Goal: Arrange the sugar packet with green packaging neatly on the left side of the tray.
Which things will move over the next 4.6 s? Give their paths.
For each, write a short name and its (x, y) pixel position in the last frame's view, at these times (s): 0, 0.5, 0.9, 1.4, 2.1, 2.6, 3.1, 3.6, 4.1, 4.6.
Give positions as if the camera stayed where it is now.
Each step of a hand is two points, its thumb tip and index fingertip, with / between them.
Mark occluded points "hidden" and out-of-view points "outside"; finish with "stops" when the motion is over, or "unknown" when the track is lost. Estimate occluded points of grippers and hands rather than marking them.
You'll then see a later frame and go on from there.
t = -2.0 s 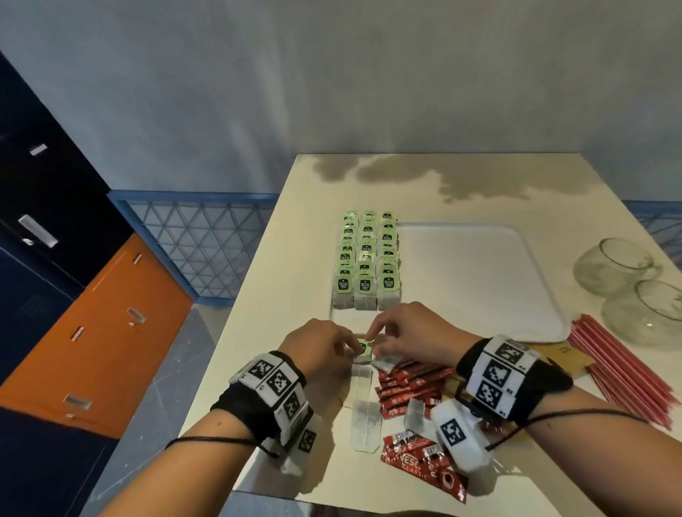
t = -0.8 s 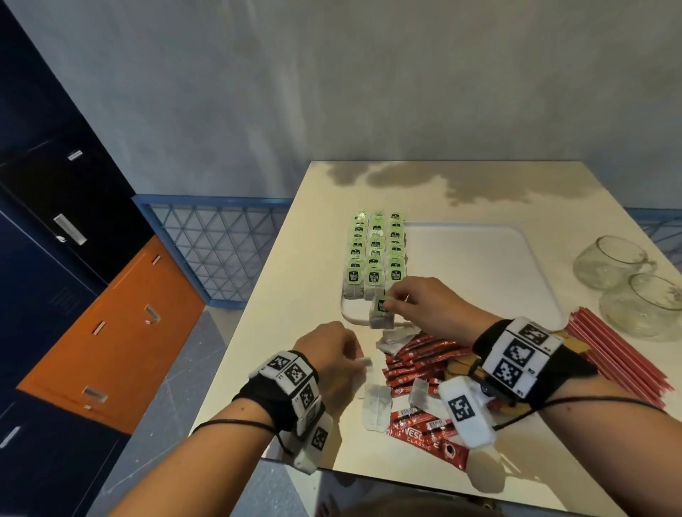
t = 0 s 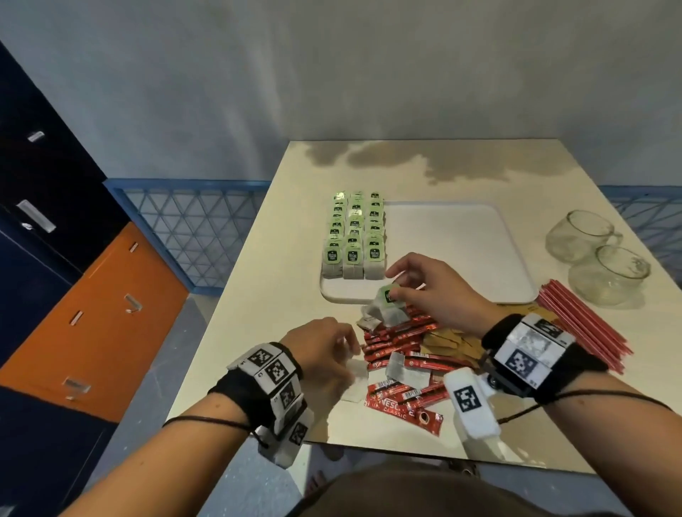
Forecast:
green-label sugar packet: (389, 301) (379, 317) (369, 340) (337, 320) (351, 272) (352, 278) (332, 269) stops
green-label sugar packet: (393, 313) (382, 329) (376, 351) (345, 329) (333, 274) (293, 267) (296, 273) (352, 282) (353, 267) hidden
green-label sugar packet: (355, 381) (359, 299) (364, 343) (347, 335) (322, 296) (306, 272) (305, 280) (302, 273) (296, 266) (341, 259)
green-label sugar packet: (407, 371) (407, 371) (407, 371) (399, 356) hidden hidden (280, 278) (296, 264) (284, 265) (325, 264)
left hand: (355, 376)/(355, 352) (365, 308)/(356, 304) (374, 353)/(369, 348) (344, 329)/(350, 326) (346, 277)/(350, 274) (302, 270)/(304, 273) (299, 276)/(297, 279) (306, 263)/(312, 265) (290, 264)/(296, 269) (339, 258)/(340, 262)
right hand: (391, 293)/(389, 280) (379, 304)/(376, 297) (376, 344)/(373, 318) (392, 353)/(389, 342) (359, 269)/(354, 256) (353, 264)/(352, 264) (330, 250)/(331, 247) (347, 269)/(352, 268) (355, 258)/(360, 258) (342, 241)/(343, 240)

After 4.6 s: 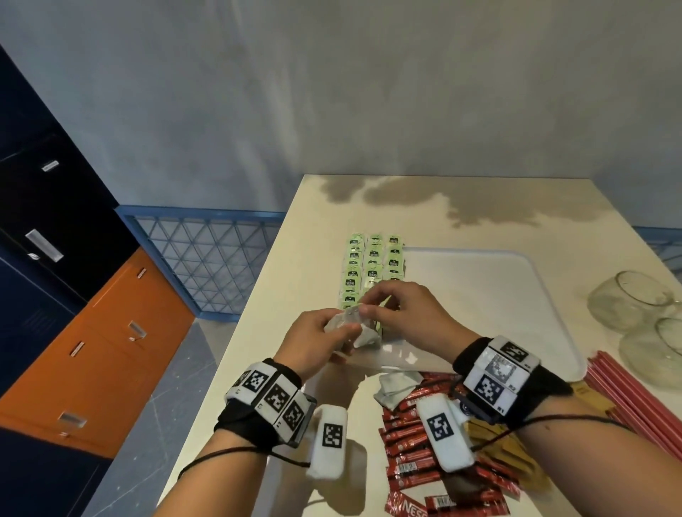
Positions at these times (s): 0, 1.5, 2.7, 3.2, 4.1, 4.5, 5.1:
green-label sugar packet: (359, 325) (395, 331) hidden (396, 329) stops
green-label sugar packet: (340, 324) (329, 312) (357, 323) (353, 340) stops
green-label sugar packet: (400, 384) (400, 384) (400, 384) (400, 384) (388, 364) (383, 355) (368, 334)
green-label sugar packet: (388, 397) (388, 397) (388, 397) (388, 397) (392, 362) (394, 345) (405, 342)
left hand: (357, 324)/(358, 328) (326, 313)/(341, 317) (374, 323)/(358, 306) (353, 339)/(350, 336) (382, 384)/(384, 373) (372, 361)/(379, 367) (351, 331)/(350, 325)
right hand: (361, 307)/(362, 305) (399, 319)/(403, 322) (362, 308)/(373, 312) (400, 324)/(402, 325) (414, 390)/(399, 378) (398, 345)/(399, 347) (410, 332)/(413, 334)

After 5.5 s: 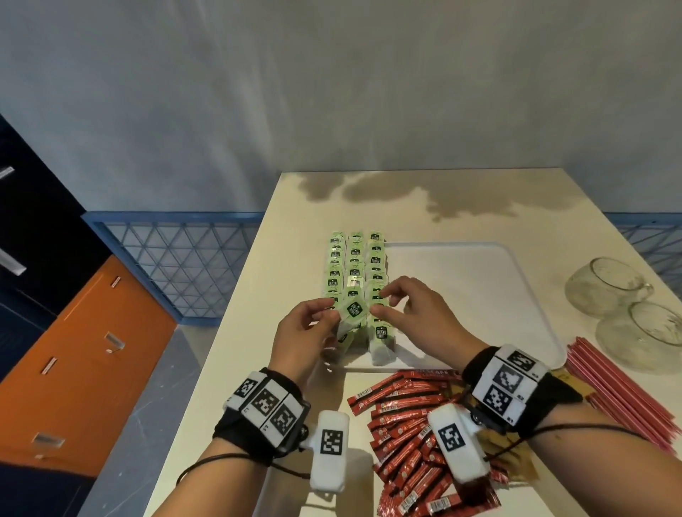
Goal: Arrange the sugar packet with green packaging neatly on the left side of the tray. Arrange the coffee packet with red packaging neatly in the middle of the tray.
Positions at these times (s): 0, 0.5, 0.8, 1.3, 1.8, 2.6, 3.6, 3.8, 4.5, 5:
green-label sugar packet: (353, 312) (354, 329) (354, 338) stops
green-label sugar packet: (382, 339) (369, 348) (373, 345) (379, 341) stops
red Nescafe coffee stick: hidden hidden hidden hidden hidden hidden (410, 364) (394, 342) (387, 282) (391, 267)
handful of red coffee sticks: hidden hidden hidden hidden hidden hidden (374, 367) (358, 332) (344, 292) (358, 248)
pile of red coffee sticks: (407, 432) (407, 432) (407, 432) (407, 432) (422, 444) (406, 402) (396, 391) stops
left hand: (333, 312)/(333, 302) (335, 338)/(324, 336) (321, 334)/(317, 341) (356, 354)/(358, 340) (413, 437)/(405, 418) (417, 454)/(396, 401) (369, 402)/(371, 393) (369, 353)/(372, 358) (367, 295)/(371, 299) (384, 256)/(378, 271)
right hand: (371, 306)/(379, 297) (361, 336)/(357, 337) (346, 336)/(341, 324) (391, 353)/(390, 344) (452, 453)/(455, 437) (449, 464)/(430, 393) (432, 380)/(429, 386) (408, 352)/(406, 363) (405, 291)/(395, 295) (407, 258)/(409, 264)

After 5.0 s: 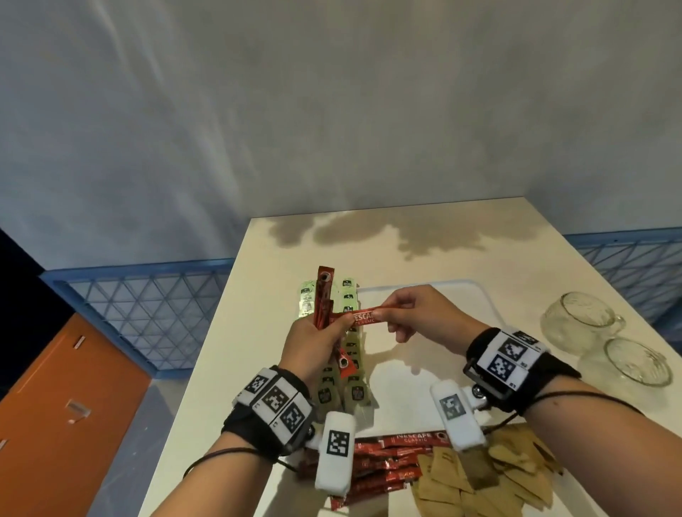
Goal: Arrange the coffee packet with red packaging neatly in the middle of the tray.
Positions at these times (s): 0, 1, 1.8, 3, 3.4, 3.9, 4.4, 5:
red Nescafe coffee stick: (364, 317) (374, 293) stops
red Nescafe coffee stick: hidden hidden (360, 328) (396, 310) (381, 304) stops
red Nescafe coffee stick: hidden hidden hidden hidden hidden hidden (351, 322) (333, 344)
handful of red coffee sticks: (324, 306) (323, 313) (310, 331) (303, 314) (291, 329) (327, 336) (320, 362) (300, 338)
left hand: (352, 313)/(346, 329) (341, 311)/(340, 327) (349, 332)/(348, 338) (314, 313)/(321, 321) (306, 323)/(311, 335) (343, 344)/(337, 359) (351, 379)/(343, 386) (346, 349)/(342, 345)
right hand: (376, 313)/(380, 317) (373, 265)/(372, 274) (385, 316)/(379, 325) (420, 307)/(420, 315) (404, 303)/(414, 294) (378, 279)/(374, 279) (377, 308)/(379, 319) (346, 346)/(352, 351)

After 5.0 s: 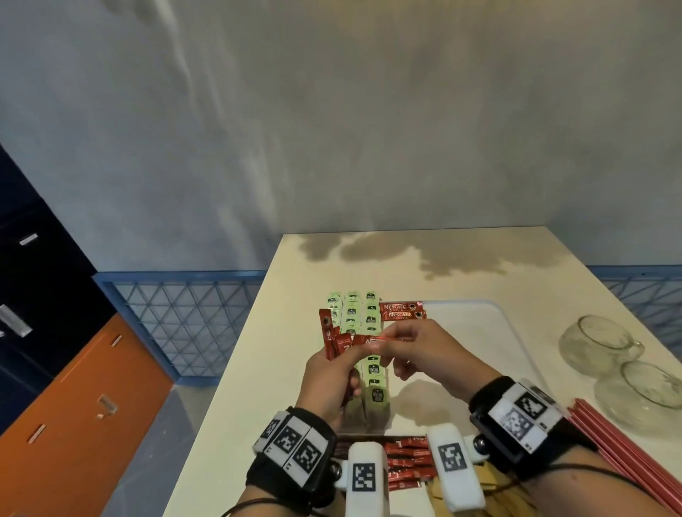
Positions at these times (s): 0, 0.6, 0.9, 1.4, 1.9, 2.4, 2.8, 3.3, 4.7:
red Nescafe coffee stick: (360, 341) (410, 321) (410, 330) (403, 320) stops
red Nescafe coffee stick: hidden hidden hidden hidden (370, 357) (380, 345) (366, 356) (407, 323) (401, 327)
handful of red coffee sticks: (329, 336) (320, 331) (327, 332) (334, 356) (363, 370) (337, 351) (343, 350) (338, 345) (384, 359)
left hand: (370, 348)/(367, 346) (347, 323)/(345, 343) (354, 334)/(344, 347) (351, 348)/(354, 356) (386, 370)/(380, 385) (370, 352)/(363, 350) (372, 360)/(369, 360) (362, 343)/(357, 353) (413, 363)/(411, 367)
right hand: (371, 344)/(376, 349) (433, 318)/(429, 325) (428, 329)/(434, 330) (415, 314)/(434, 316) (372, 335)/(371, 339) (403, 328)/(400, 339) (375, 357)/(381, 361) (429, 324)/(424, 327) (425, 333)/(426, 348)

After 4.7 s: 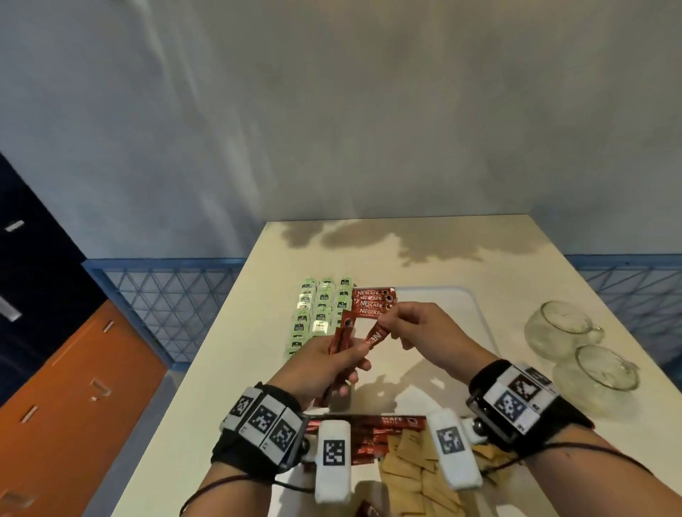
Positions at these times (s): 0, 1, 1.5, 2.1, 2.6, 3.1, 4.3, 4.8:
red Nescafe coffee stick: (377, 333) (335, 310) (353, 296) (376, 326) (372, 316) hidden (365, 316) (365, 316)
red Nescafe coffee stick: hidden hidden hidden hidden (312, 321) (327, 329) (382, 327) (375, 325)
handful of red coffee sticks: (341, 341) (308, 305) (300, 302) (289, 338) (300, 326) (302, 324) (304, 312) (294, 321)
left hand: (368, 345)/(368, 349) (334, 313)/(335, 317) (322, 302)/(324, 310) (299, 328)/(302, 330) (304, 323)/(313, 334) (305, 313)/(320, 337) (302, 313)/(311, 321) (289, 326)/(295, 333)
right hand: (381, 316)/(383, 330) (343, 316)/(349, 328) (377, 302)/(368, 302) (393, 332)/(397, 334) (386, 309)/(396, 315) (348, 314)/(344, 324) (401, 322)/(398, 331) (389, 320)/(403, 313)

